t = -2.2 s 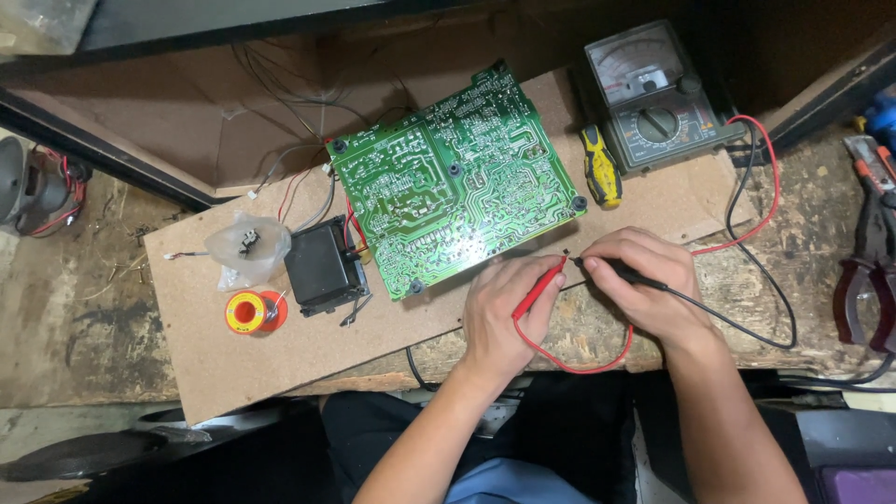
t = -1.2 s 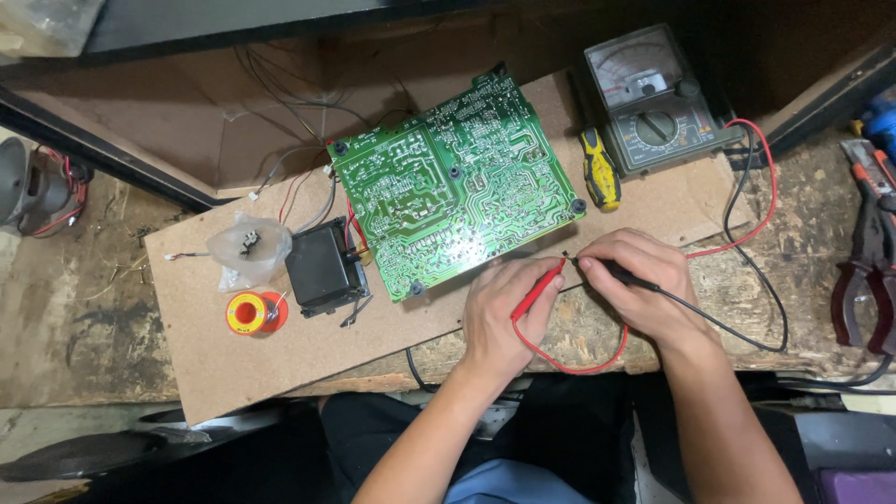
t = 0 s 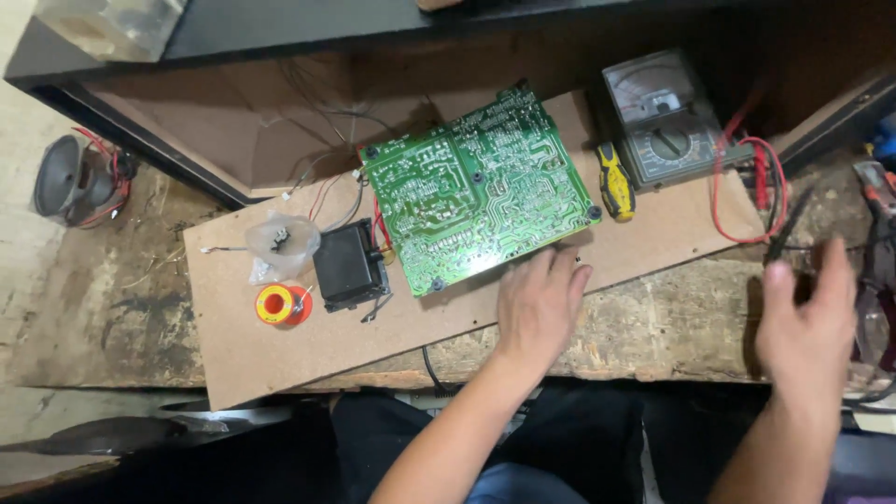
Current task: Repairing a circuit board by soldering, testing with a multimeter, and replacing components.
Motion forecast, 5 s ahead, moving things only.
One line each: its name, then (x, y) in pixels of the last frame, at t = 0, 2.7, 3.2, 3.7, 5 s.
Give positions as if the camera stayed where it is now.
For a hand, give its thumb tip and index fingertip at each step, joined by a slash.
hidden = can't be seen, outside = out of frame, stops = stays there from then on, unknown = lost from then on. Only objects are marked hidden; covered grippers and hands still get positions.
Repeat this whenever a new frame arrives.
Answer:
clear plastic compartment box of components: (115, 25) (115, 25) (115, 25) (119, 50) (462, 188)
left hand: (588, 270)/(574, 250) (538, 303)/(547, 252) (172, 41)/outside (110, 136)/outside (418, 252)/(366, 206)

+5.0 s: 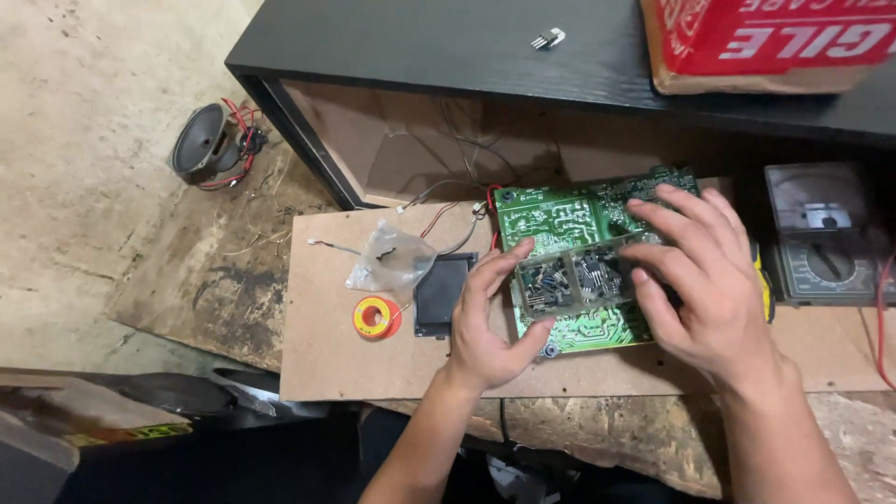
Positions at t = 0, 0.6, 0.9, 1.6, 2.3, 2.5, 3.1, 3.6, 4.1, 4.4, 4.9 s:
left hand: (549, 319)/(514, 262) (552, 320)/(517, 263) (552, 321)/(517, 264) (553, 319)/(521, 264) (556, 320)/(521, 266) (559, 323)/(521, 273) stops
right hand: (637, 266)/(626, 256) (608, 289)/(606, 271) (607, 288)/(597, 256) (619, 295)/(634, 299) (635, 276)/(627, 263) (624, 279)/(616, 262) (626, 276)/(622, 271) (626, 271)/(618, 267) (626, 273)/(616, 262) stops

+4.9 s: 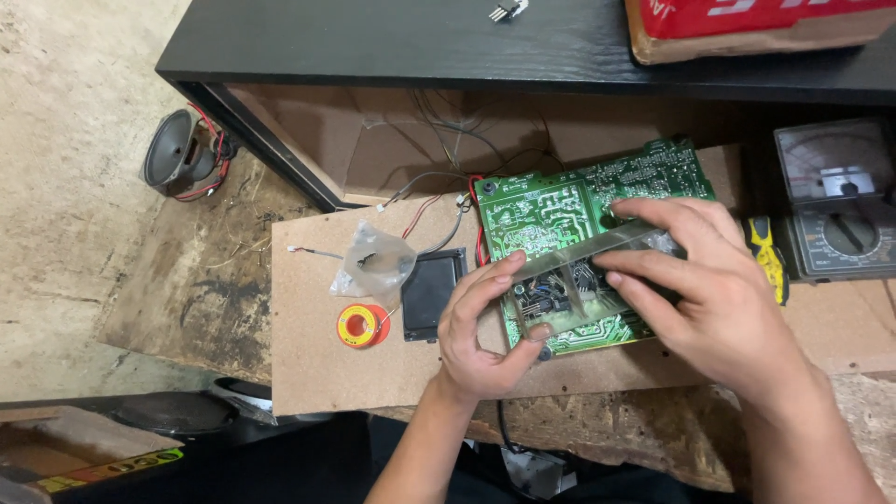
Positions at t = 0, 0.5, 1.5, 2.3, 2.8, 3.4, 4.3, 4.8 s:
left hand: (547, 325)/(505, 281) (547, 324)/(505, 275) (547, 325)/(502, 272) (571, 326)/(533, 289) (568, 325)/(536, 271) (569, 326)/(548, 290) (569, 327)/(541, 304) (565, 330)/(552, 297)
right hand: (612, 275)/(601, 260) (618, 262)/(609, 255) (642, 251)/(619, 244) (654, 252)/(615, 250) stops

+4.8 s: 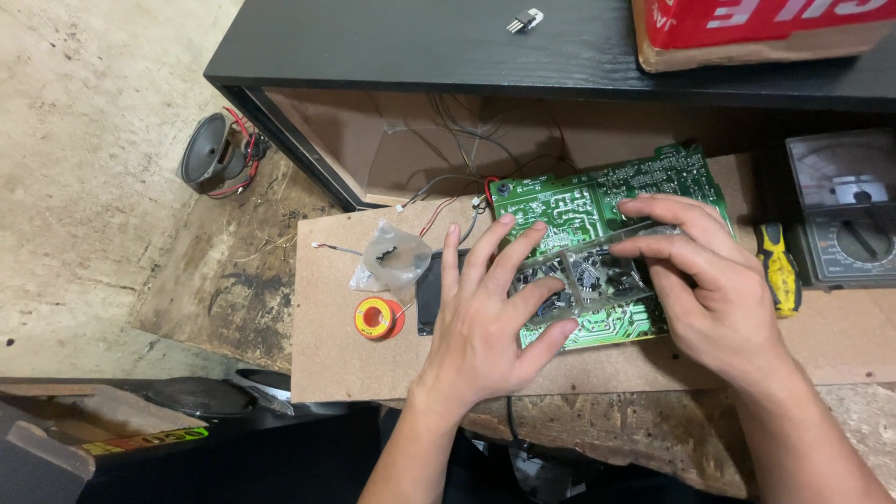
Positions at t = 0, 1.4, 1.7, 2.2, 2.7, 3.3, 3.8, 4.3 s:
left hand: (572, 322)/(561, 291) (549, 288)/(562, 265) (533, 313)/(534, 306) (527, 316)/(537, 292) (527, 314)/(532, 307) (563, 330)/(532, 263) (564, 326)/(530, 267) (562, 326)/(521, 257)

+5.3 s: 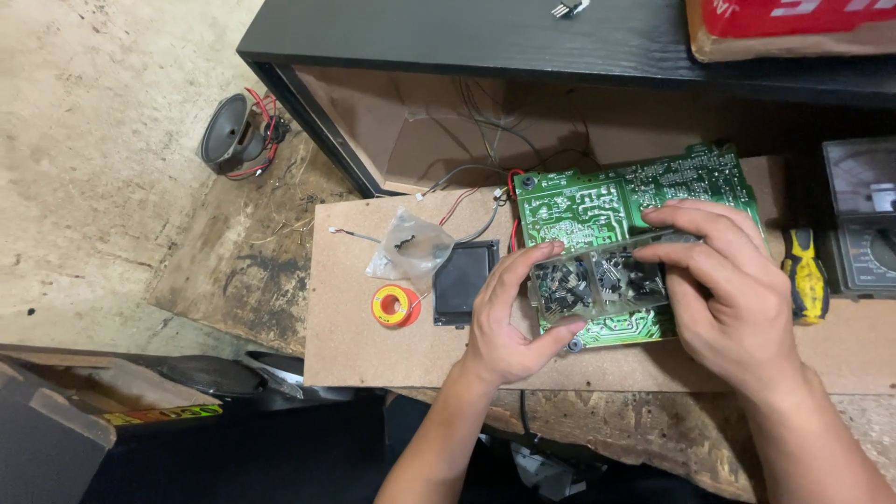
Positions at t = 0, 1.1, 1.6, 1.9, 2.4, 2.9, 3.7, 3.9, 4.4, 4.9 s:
right hand: (681, 252)/(641, 255) (672, 254)/(642, 254) (573, 321)/(554, 293) (560, 315)/(546, 281) (563, 313)/(570, 286) (562, 330)/(551, 298) (558, 335)/(552, 301) (558, 333)/(557, 300) (558, 334)/(574, 297) (552, 336)/(563, 291)

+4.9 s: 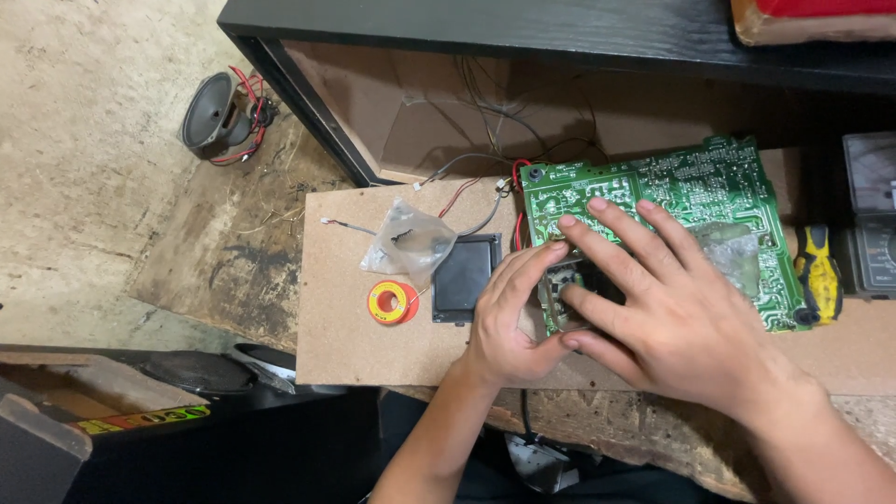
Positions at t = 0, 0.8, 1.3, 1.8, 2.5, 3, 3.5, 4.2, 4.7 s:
right hand: (563, 340)/(575, 293) (560, 343)/(570, 289) (571, 353)/(561, 325) (566, 350)/(567, 301) (570, 348)/(561, 301) (566, 350)/(560, 303) (572, 345)/(580, 311) stops

